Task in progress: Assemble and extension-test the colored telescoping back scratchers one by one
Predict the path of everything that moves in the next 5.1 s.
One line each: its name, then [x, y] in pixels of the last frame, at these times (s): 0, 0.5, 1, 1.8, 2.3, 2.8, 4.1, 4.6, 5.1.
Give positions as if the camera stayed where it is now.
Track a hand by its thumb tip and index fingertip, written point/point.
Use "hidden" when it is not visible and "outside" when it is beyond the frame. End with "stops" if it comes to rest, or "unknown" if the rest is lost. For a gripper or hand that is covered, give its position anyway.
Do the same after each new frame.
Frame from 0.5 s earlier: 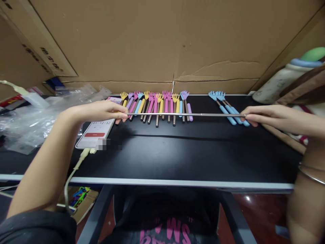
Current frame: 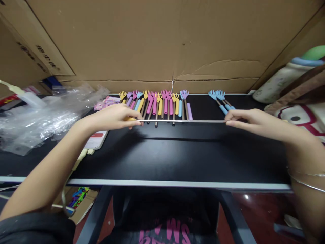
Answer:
yellow telescoping back scratcher: [196, 121] [200, 122] [205, 112] [207, 110] [200, 110] [202, 111] [191, 107] [183, 108] [182, 89]
left hand: [143, 124]/[137, 127] [148, 123]/[142, 124] [137, 112]/[129, 117] [126, 112]/[118, 117] [111, 111]/[105, 116] [134, 111]/[132, 112] [90, 104]/[92, 103] [77, 98]/[73, 92] [76, 82]/[64, 70]
right hand: [225, 125]/[229, 128] [209, 126]/[205, 124] [227, 113]/[223, 116] [241, 112]/[238, 116] [239, 113]/[236, 115] [225, 112]/[220, 112] [262, 117]/[258, 113] unknown

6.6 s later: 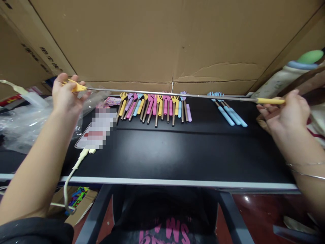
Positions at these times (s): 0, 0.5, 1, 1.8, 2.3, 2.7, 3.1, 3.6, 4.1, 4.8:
yellow telescoping back scratcher: [175, 94] [177, 101] [184, 104] [175, 104] [173, 106] [171, 106] [176, 109] [181, 108] [178, 107] [177, 119]
left hand: [84, 88]/[68, 71] [78, 100]/[58, 84] [86, 101]/[79, 86] [84, 103]/[77, 93] [102, 104]/[98, 96] [103, 102]/[100, 92] [118, 109]/[115, 101] [124, 107]/[122, 102] [127, 109]/[125, 107] [144, 118]/[146, 116]

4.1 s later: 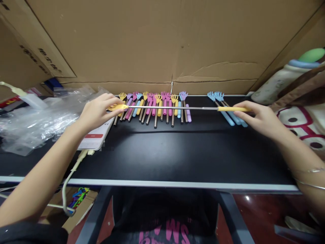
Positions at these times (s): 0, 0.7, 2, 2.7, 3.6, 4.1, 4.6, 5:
yellow telescoping back scratcher: [177, 108] [177, 119] [183, 117] [181, 119] [177, 117] [178, 110] [179, 107] [177, 104]
left hand: [125, 110]/[124, 108] [143, 119]/[145, 117] [159, 119]/[156, 113] [158, 120]/[154, 116] [141, 114]/[131, 117] [112, 106]/[104, 109] [97, 103]/[88, 107] [82, 98]/[74, 104]
right hand: [232, 113]/[231, 110] [214, 124]/[210, 122] [205, 121]/[199, 120] [201, 122]/[200, 119] [212, 119]/[221, 123] [245, 116]/[253, 115] [262, 113]/[267, 114] [274, 109]/[276, 111]

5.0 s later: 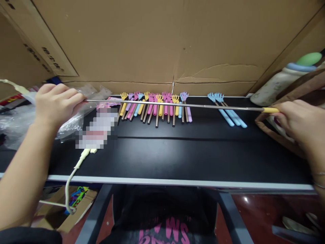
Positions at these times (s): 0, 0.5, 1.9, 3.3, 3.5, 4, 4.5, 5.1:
yellow telescoping back scratcher: [179, 104] [179, 104] [191, 111] [176, 105] [181, 107] [177, 109] [180, 111] [181, 112]
left hand: [86, 97]/[78, 103] [85, 98]/[82, 101] [108, 108]/[104, 109] [84, 98]/[77, 93] [96, 100]/[92, 97] [113, 103]/[111, 97] [119, 109]/[119, 103] [122, 111]/[123, 109]
right hand: [273, 111]/[275, 112] [274, 111]/[278, 112] [239, 114]/[243, 117] [278, 101]/[282, 108] [277, 103]/[272, 108] [251, 103]/[246, 110] [243, 115]/[240, 119] [239, 116]/[236, 118]

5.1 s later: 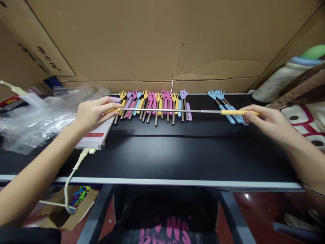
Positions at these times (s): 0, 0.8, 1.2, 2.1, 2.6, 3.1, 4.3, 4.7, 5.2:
yellow telescoping back scratcher: [180, 110] [183, 116] [183, 117] [182, 122] [180, 123] [180, 116] [182, 110] [183, 107] [180, 111]
left hand: [120, 110]/[121, 109] [145, 115]/[144, 111] [142, 117]/[141, 113] [162, 122]/[159, 118] [169, 122]/[160, 123] [146, 115]/[137, 117] [104, 105]/[91, 110] [95, 105]/[84, 110] [92, 104]/[87, 103]
right hand: [241, 114]/[237, 116] [215, 121]/[212, 121] [217, 123]/[212, 120] [190, 126]/[189, 123] [182, 124]/[185, 124] [207, 118]/[212, 118] [253, 115]/[256, 112] [261, 116]/[265, 113] [261, 124]/[258, 117]

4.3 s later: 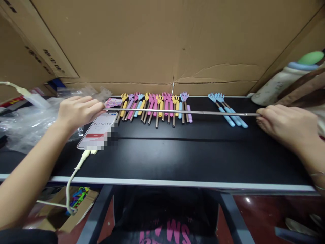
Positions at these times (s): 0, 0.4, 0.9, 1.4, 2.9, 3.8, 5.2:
yellow telescoping back scratcher: [183, 112] [183, 109] [180, 113] [178, 102] [181, 108] [179, 117] [180, 126]
left hand: [106, 107]/[94, 111] [98, 106]/[87, 111] [95, 106]/[90, 105] [71, 91]/[70, 94] [125, 110]/[122, 102] [135, 118]/[135, 112] [170, 126]/[164, 127]
right hand: [252, 117]/[255, 115] [260, 118]/[263, 116] [259, 126]/[257, 120] [298, 98]/[289, 92] [241, 108]/[239, 102] [221, 123]/[214, 117] [182, 129]/[181, 128]

